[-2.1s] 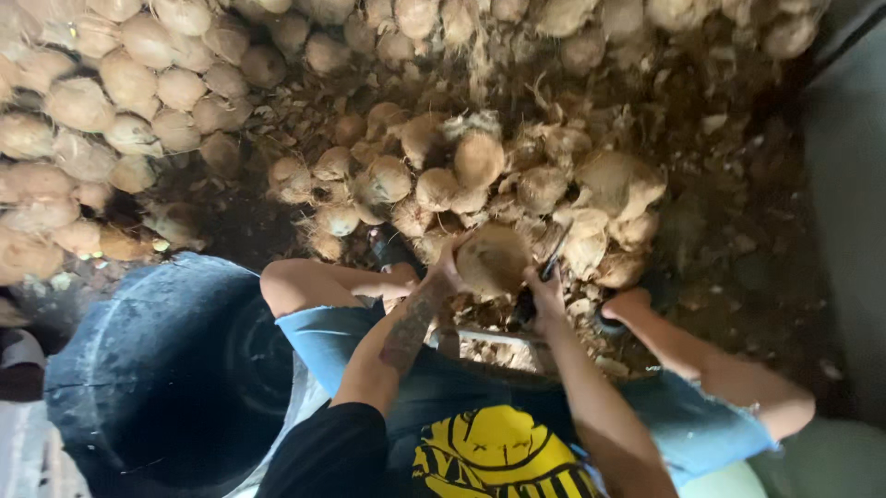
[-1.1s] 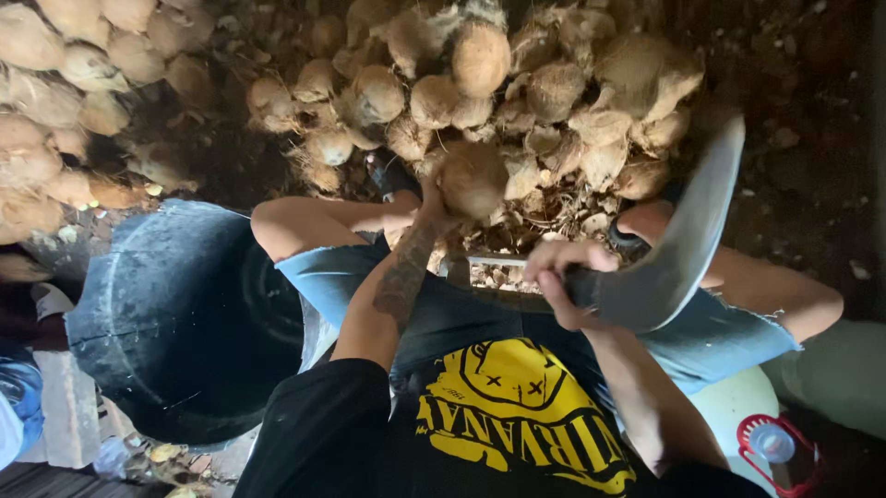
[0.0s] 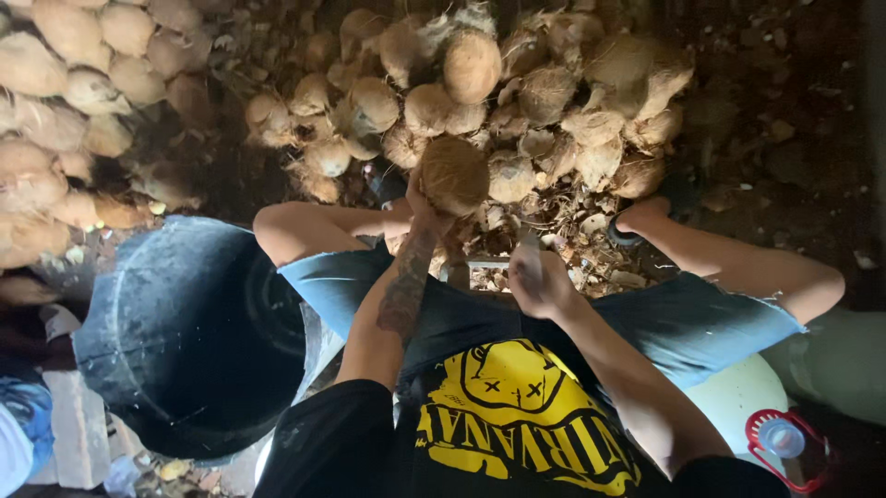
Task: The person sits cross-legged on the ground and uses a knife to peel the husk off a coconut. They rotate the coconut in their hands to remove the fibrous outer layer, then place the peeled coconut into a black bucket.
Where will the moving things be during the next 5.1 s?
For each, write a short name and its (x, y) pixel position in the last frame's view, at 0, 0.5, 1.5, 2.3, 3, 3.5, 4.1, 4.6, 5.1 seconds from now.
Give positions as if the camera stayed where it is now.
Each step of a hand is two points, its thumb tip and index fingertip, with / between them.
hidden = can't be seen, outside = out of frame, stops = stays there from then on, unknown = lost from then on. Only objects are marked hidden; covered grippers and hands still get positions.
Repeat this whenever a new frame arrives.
curved knife with black handle: (529, 249) (530, 251) (588, 249) (525, 225) (515, 249) (514, 244) (518, 235) (495, 229) (509, 233)
right hand: (510, 286)/(508, 286) (511, 280)/(513, 283) (528, 280)/(530, 289) (520, 274)/(522, 285) (505, 281)/(514, 279) (502, 284)/(508, 284) (507, 273)/(518, 281) (499, 290)/(508, 270) (504, 280)/(509, 274)

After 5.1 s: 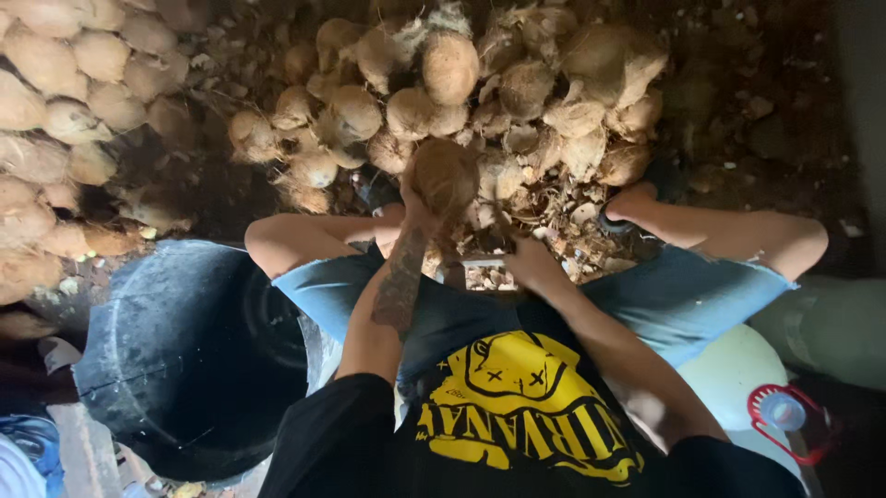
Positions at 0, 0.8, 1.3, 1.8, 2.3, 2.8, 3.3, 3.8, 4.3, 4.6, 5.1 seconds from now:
curved knife with black handle: (503, 228) (491, 227) (519, 175) (518, 197) (495, 207) (568, 262) (486, 214) (516, 235) (497, 210) (554, 195) (508, 223)
left hand: (414, 155)/(443, 155) (426, 147)/(446, 153) (407, 150)/(438, 145) (410, 162)/(436, 150) (401, 166)/(422, 152) (405, 165)/(431, 148) (404, 154)/(438, 136) (409, 155)/(435, 149) stops
right hand: (501, 276)/(507, 269) (496, 278)/(500, 266) (510, 252)/(517, 253) (516, 261)/(522, 270) (507, 269)/(510, 260) (504, 277)/(506, 274) (499, 287)/(515, 295) (514, 272)/(520, 277) (509, 265)/(515, 262) (529, 248)/(531, 254) (513, 282)/(521, 289)

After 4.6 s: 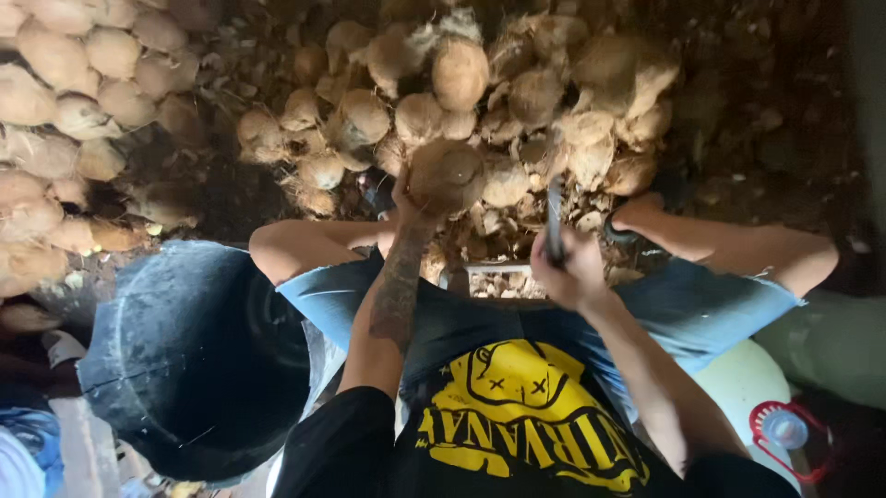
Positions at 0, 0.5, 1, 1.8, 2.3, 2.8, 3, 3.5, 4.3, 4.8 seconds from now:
brown coconut: (446, 176) (447, 188) (441, 181) (438, 168) (427, 178) (447, 190) (452, 185) (449, 191) (445, 173) (447, 175)
curved knife with black handle: (555, 210) (510, 238) (518, 238) (542, 206) (535, 216) (504, 231) (524, 212) (503, 226) (503, 210) (500, 218)
left hand: (404, 173)/(434, 165) (408, 174)/(432, 165) (398, 169)/(429, 161) (400, 170)/(432, 162) (382, 161)/(415, 145) (416, 171)/(444, 160) (407, 173)/(440, 159) (419, 166)/(431, 161) (402, 171)/(420, 156) (408, 169)/(437, 160)
right hand: (530, 262)/(531, 268) (514, 297)/(522, 304) (503, 271)/(513, 279) (534, 262)/(539, 271) (522, 266)/(525, 274) (513, 283)/(518, 290) (517, 274)/(521, 284) (510, 286)/(511, 289) (511, 281)/(511, 283) (507, 281)/(505, 278)

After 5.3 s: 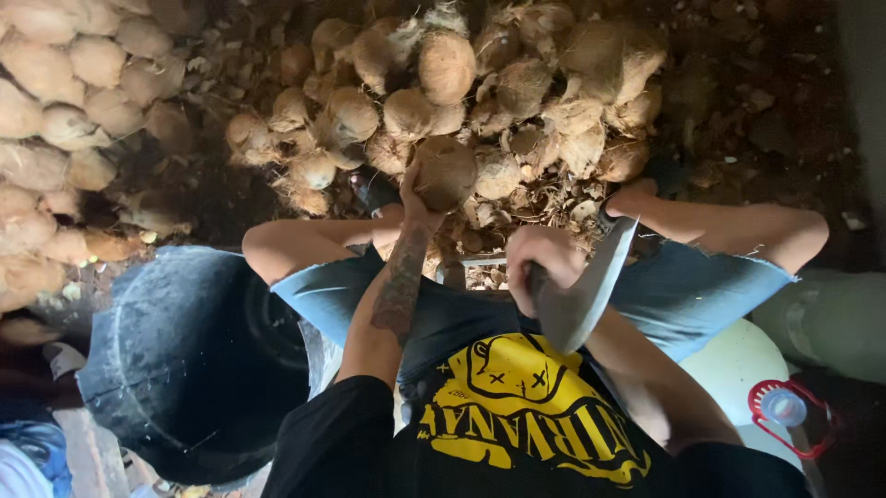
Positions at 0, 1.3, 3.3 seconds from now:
curved knife with black handle: (581, 293) (578, 279) (516, 224)
left hand: (416, 156)/(437, 153) (402, 159)/(425, 148) (410, 135)/(433, 131)

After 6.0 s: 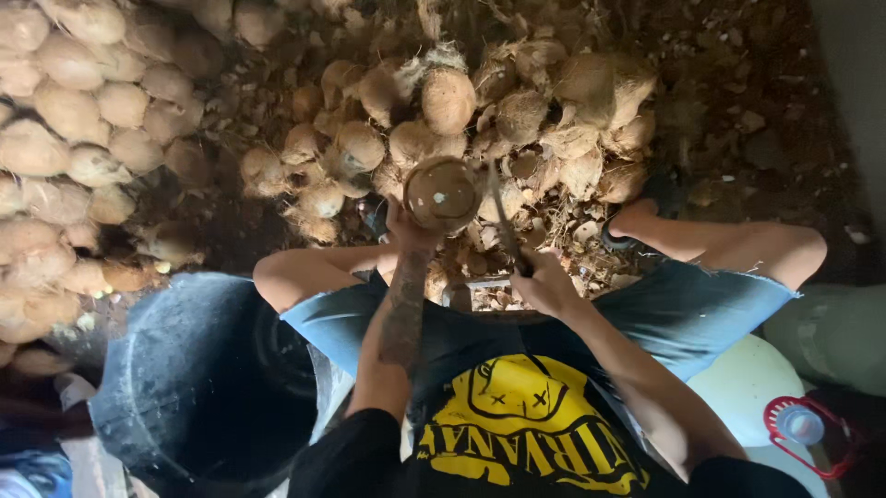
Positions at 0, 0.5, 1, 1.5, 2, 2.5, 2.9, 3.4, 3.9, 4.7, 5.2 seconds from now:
curved knife with black handle: (504, 224) (505, 245) (494, 242) (542, 307) (548, 217) (535, 207) (499, 240) (497, 225) (623, 310) (508, 250) (487, 225)
left hand: (403, 188)/(422, 179) (408, 181)/(429, 178) (410, 173)/(431, 173) (411, 177)/(427, 171) (407, 177)/(424, 184) (397, 179)/(414, 176) (428, 176)/(443, 179) (418, 177)/(428, 179) (431, 174)/(435, 204) (399, 172)/(429, 162) (424, 180)/(451, 184)
right hand: (509, 288)/(515, 289) (507, 277)/(514, 283) (498, 282)/(496, 280) (508, 282)/(512, 300) (517, 266)/(524, 274) (519, 258)/(530, 286) (506, 281)/(515, 289) (517, 258)/(525, 293) (520, 269)/(521, 266) (508, 284)/(518, 301) (509, 279)/(514, 272)

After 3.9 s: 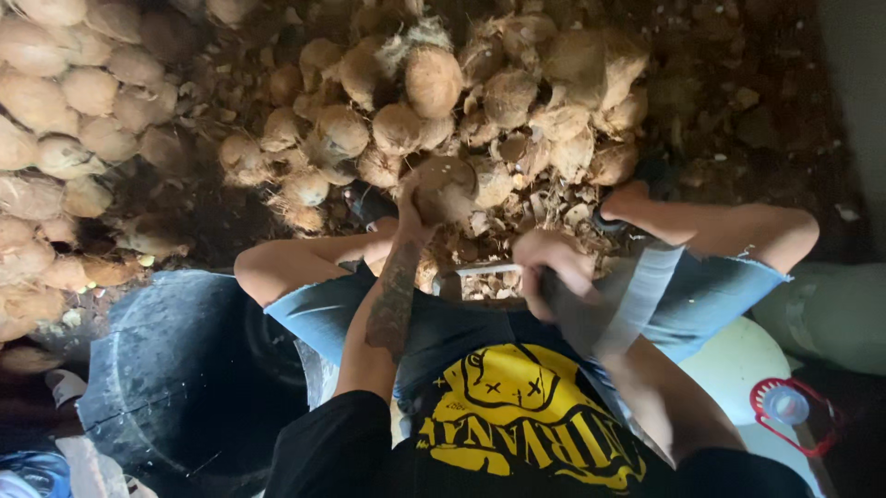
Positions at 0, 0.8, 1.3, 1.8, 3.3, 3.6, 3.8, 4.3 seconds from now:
brown coconut: (444, 191) (424, 179) (439, 192) (437, 194) (446, 204) (446, 200) (444, 193) (442, 192)
curved knife with black handle: (616, 307) (500, 245) (478, 220) (591, 299) (492, 212) (592, 309) (501, 223) (504, 283)
left hand: (420, 170)/(425, 200) (387, 167)/(418, 156) (413, 174)/(441, 178) (408, 175)/(431, 173) (415, 178)/(424, 196) (419, 178)/(430, 196) (407, 165)/(426, 173) (424, 218)/(435, 174)
right hand: (512, 267)/(513, 264) (501, 280)/(511, 296) (501, 275)/(506, 268) (504, 286)/(507, 279) (504, 282)/(504, 280) (536, 278)/(519, 296) (510, 279)/(512, 281) (487, 302)/(503, 317)

